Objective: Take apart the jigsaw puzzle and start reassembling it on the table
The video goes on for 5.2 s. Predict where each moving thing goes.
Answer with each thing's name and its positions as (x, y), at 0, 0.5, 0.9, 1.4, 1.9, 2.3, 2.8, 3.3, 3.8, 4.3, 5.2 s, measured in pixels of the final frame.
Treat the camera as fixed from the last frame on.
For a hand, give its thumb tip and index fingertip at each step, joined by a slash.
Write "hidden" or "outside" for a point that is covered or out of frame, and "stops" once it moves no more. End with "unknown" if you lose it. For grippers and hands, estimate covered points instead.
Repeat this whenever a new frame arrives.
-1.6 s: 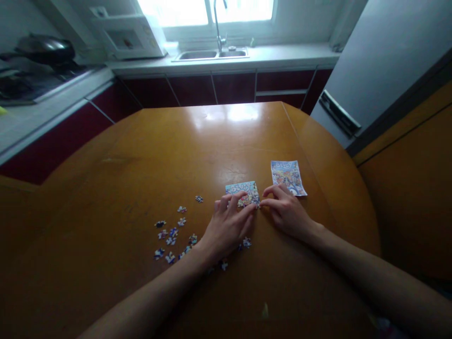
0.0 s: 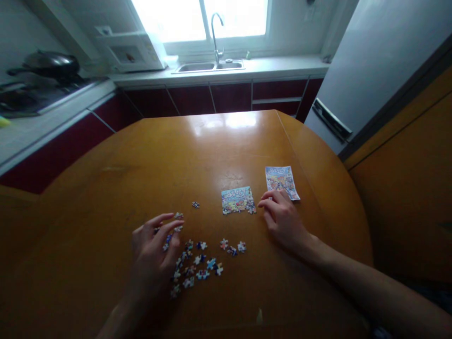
left hand: (177, 233)/(183, 225) (173, 235)/(179, 228) (172, 239)/(176, 232) stops
right hand: (266, 209)/(258, 210) (261, 199)/(253, 197) (267, 197)/(259, 194) (256, 214)/(250, 212) (245, 251)/(245, 250) (250, 248)/(242, 249) (249, 250)/(246, 249) (250, 249)/(245, 252) (252, 251)/(250, 251) (252, 253)/(255, 248) (253, 250)/(255, 248)

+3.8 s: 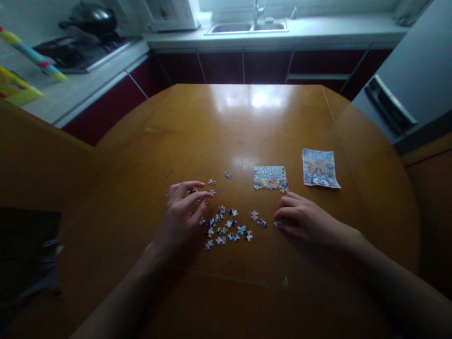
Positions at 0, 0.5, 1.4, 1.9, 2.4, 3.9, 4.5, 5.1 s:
light blue and white puzzle piece: (277, 223) (276, 222) (278, 220) (277, 220) (267, 206) (274, 225) stops
left hand: (205, 199)/(210, 197) (205, 199)/(210, 196) (206, 199)/(210, 196) (206, 199)/(211, 197) (208, 201)/(213, 199) (200, 209)/(201, 210) (203, 212)/(199, 213) (204, 215)/(203, 215)
right hand: (281, 225)/(278, 225) (281, 227)/(283, 223) (282, 224)/(284, 223) (282, 220)/(278, 223) (270, 208)/(271, 210) (281, 222)/(276, 224) (283, 218)/(276, 220) (284, 217)/(277, 219)

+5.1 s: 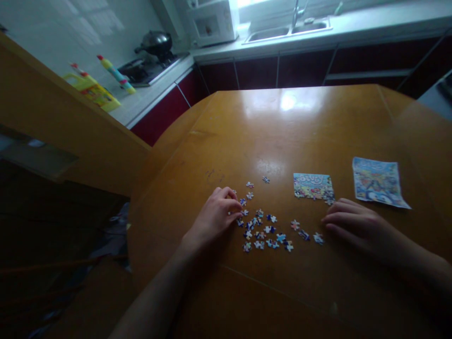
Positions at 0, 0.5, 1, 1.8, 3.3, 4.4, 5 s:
lavender and white puzzle piece: (244, 213) (245, 213) (249, 214) (299, 196) (283, 201) stops
left hand: (243, 214)/(243, 214) (243, 214)/(244, 215) (246, 212)/(246, 215) (293, 196)/(296, 197) (246, 164)/(242, 163) (237, 185)/(238, 183) (230, 193)/(226, 190)
right hand: (332, 230)/(323, 231) (332, 228)/(325, 231) (334, 226)/(327, 228) (333, 229)/(328, 234) (358, 194)/(348, 191) stops

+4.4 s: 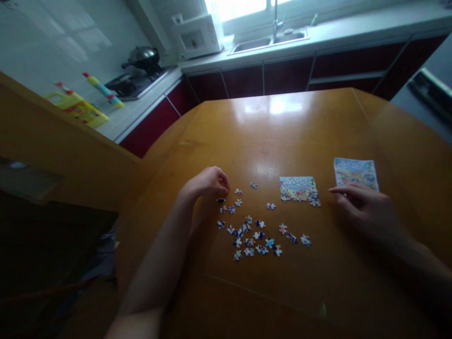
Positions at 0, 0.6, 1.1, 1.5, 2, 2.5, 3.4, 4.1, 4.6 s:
greenish multicolored puzzle piece: (249, 219) (249, 219) (249, 219) (249, 219) (249, 219) (249, 219) (250, 215) (250, 208) (250, 208)
left hand: (226, 193)/(227, 191) (219, 202)/(216, 199) (224, 210)/(219, 199) (228, 208)/(226, 202) (238, 209)/(240, 209) (231, 218)/(234, 219) (243, 223)/(248, 225) (246, 226)/(240, 223) (250, 248)/(253, 246)

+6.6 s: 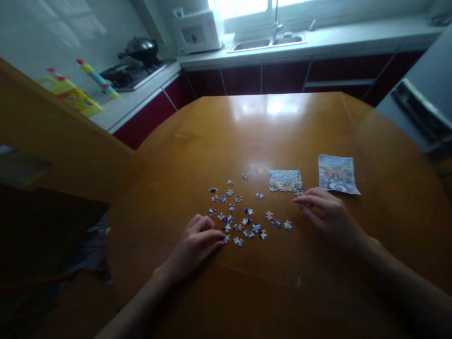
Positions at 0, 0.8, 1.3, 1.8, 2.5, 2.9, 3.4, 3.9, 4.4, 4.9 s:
pink puzzle piece: (269, 216) (269, 216) (269, 216) (269, 216) (269, 216) (265, 216) (278, 194) stops
left hand: (219, 241)/(222, 238) (230, 231)/(230, 230) (257, 209)/(253, 208) (247, 200)/(250, 201) (240, 209)/(245, 206) stops
right hand: (300, 207)/(292, 206) (313, 199)/(304, 200) (312, 194)/(306, 196) (310, 196)/(304, 197) (275, 220)/(272, 217) (269, 218)/(267, 221) (281, 196)/(278, 198) (279, 193)/(277, 195) (285, 192)/(277, 194) (290, 191)/(279, 193)

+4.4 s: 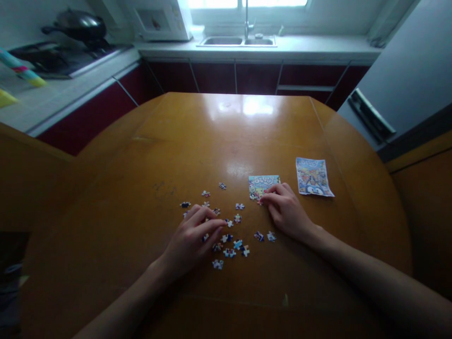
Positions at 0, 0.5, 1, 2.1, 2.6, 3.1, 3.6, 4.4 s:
left hand: (220, 228)/(227, 226) (218, 226)/(226, 224) (217, 225)/(224, 223) (196, 209)/(203, 204) (195, 213)/(198, 210) (214, 252)/(217, 251) (214, 244)/(219, 244) (188, 223)/(191, 220)
right hand: (269, 201)/(261, 204) (274, 199)/(262, 203) (288, 188)/(282, 188) (296, 183)/(289, 182) (295, 183)/(291, 181) (293, 185)/(288, 184) stops

